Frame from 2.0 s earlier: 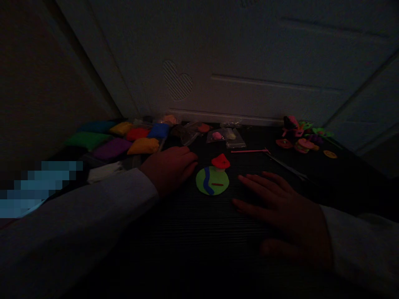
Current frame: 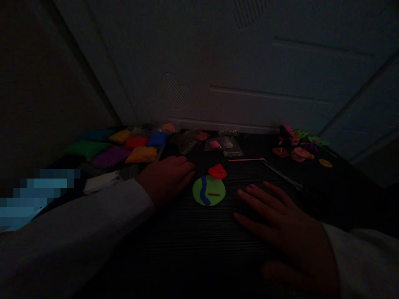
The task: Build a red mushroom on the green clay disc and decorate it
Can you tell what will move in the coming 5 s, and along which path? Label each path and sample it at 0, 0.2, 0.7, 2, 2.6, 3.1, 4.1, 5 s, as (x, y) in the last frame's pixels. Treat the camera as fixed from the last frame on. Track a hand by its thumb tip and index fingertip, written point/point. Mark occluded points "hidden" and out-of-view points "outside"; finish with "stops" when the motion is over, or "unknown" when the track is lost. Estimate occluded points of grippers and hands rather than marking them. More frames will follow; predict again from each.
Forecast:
right hand: (255, 279)/(233, 221) (261, 289)/(233, 226) (258, 285)/(232, 222) (255, 281)/(232, 220) (254, 280)/(233, 217) (260, 298)/(230, 228) (248, 221)/(247, 211) (251, 220)/(245, 220)

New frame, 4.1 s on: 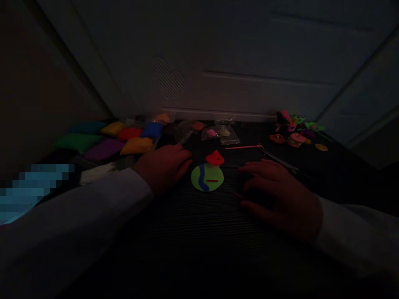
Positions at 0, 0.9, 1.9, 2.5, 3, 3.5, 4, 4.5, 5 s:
thin rolled brown clay strip: (240, 197) (237, 202) hidden (237, 208) hidden hidden hidden hidden hidden
left hand: (192, 164)/(191, 160) (197, 166)/(198, 162) (213, 202)/(219, 200) stops
right hand: (246, 204)/(245, 195) (249, 202)/(243, 203) (244, 215)/(240, 214) (244, 215)/(243, 211) (259, 253)/(233, 204) (259, 262)/(229, 213) (255, 252)/(231, 201) (256, 259)/(229, 211) (255, 256)/(229, 207)

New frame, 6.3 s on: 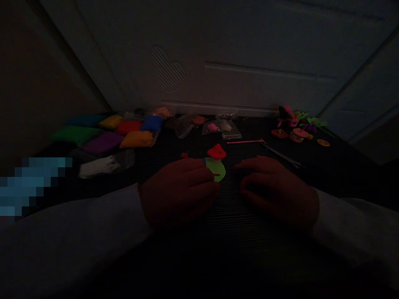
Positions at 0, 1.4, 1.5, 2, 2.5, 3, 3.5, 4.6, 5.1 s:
left hand: (213, 197)/(219, 192) (213, 196)/(219, 191) (214, 196)/(218, 192) (213, 197)/(219, 193) (213, 196)/(219, 192) (212, 198)/(218, 193) (213, 197)/(218, 193) (208, 184)/(207, 138) (213, 190)/(210, 144)
right hand: (246, 191)/(241, 191) (243, 214)/(241, 198) (244, 214)/(240, 196) (244, 212)/(240, 198) (243, 211)/(240, 197) (255, 201)/(238, 193) (248, 204)/(241, 204) (252, 208)/(247, 204) (252, 204)/(247, 205)

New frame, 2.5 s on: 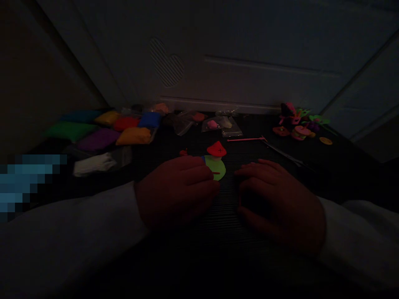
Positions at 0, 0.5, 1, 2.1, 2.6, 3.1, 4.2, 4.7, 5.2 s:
green clay disc with red mushroom: (212, 166) (212, 166) (212, 166) (209, 168) (212, 173) (216, 181) stops
thin rolled brown clay strip: (240, 200) (241, 201) hidden (240, 203) (241, 204) (241, 206) (227, 188) stops
left hand: (212, 196)/(218, 192) (211, 197)/(217, 192) (212, 196)/(217, 192) (207, 183)/(206, 136) (212, 189)/(210, 142) (216, 198)/(215, 155) (206, 186)/(214, 178) (207, 185)/(215, 181) (209, 188)/(216, 189)
right hand: (243, 211)/(240, 197) (255, 200)/(238, 192) (248, 204)/(241, 204) (252, 208)/(247, 204) (252, 204)/(248, 205) (253, 208)/(246, 204) (239, 191)/(232, 189) stops

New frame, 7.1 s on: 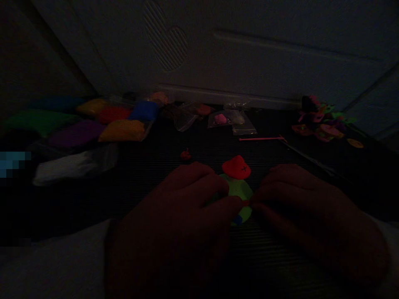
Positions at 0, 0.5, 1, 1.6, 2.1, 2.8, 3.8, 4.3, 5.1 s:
thin rolled brown clay strip: (246, 203) (247, 204) (247, 206) (246, 206) (246, 207) (245, 211) (247, 208) (260, 224) (267, 229)
left hand: (224, 218)/(245, 208) (230, 223)/(246, 213) (231, 225)/(243, 218) (230, 222)/(243, 215) (229, 215)/(243, 207) (229, 215)/(240, 211) (227, 214)/(242, 209) (225, 214)/(239, 209) (221, 212)/(236, 208)
right hand: (261, 205)/(254, 207) (262, 206)/(254, 208) (265, 212)/(257, 211) (266, 219)/(258, 218) (262, 213)/(254, 212) (265, 216)/(256, 215) (263, 212)/(254, 211) (284, 223)/(274, 226) (285, 224)/(268, 230)

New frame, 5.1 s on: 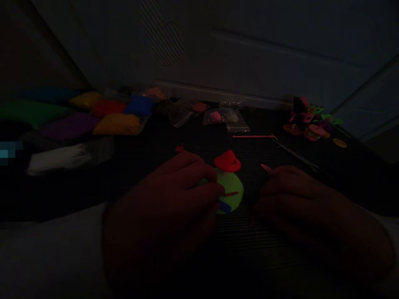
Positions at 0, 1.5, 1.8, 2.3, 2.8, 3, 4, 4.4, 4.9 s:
thin rolled brown clay strip: (252, 218) (251, 219) (252, 218) (251, 216) hidden hidden (249, 210) (248, 213) hidden
left hand: (211, 203)/(225, 199) (212, 205)/(227, 201) (212, 203)/(226, 200) (215, 216)/(237, 214) (226, 228)/(256, 221) (228, 231)/(254, 220) (221, 207)/(222, 141) (218, 206)/(224, 144) (214, 209)/(225, 148)
right hand: (269, 214)/(254, 219) (258, 229)/(255, 213) (257, 229)/(254, 213) (258, 230)/(254, 208) (258, 226)/(252, 213) (258, 226)/(252, 213) (259, 215)/(248, 211) (259, 211)/(249, 208) (260, 211)/(251, 207)

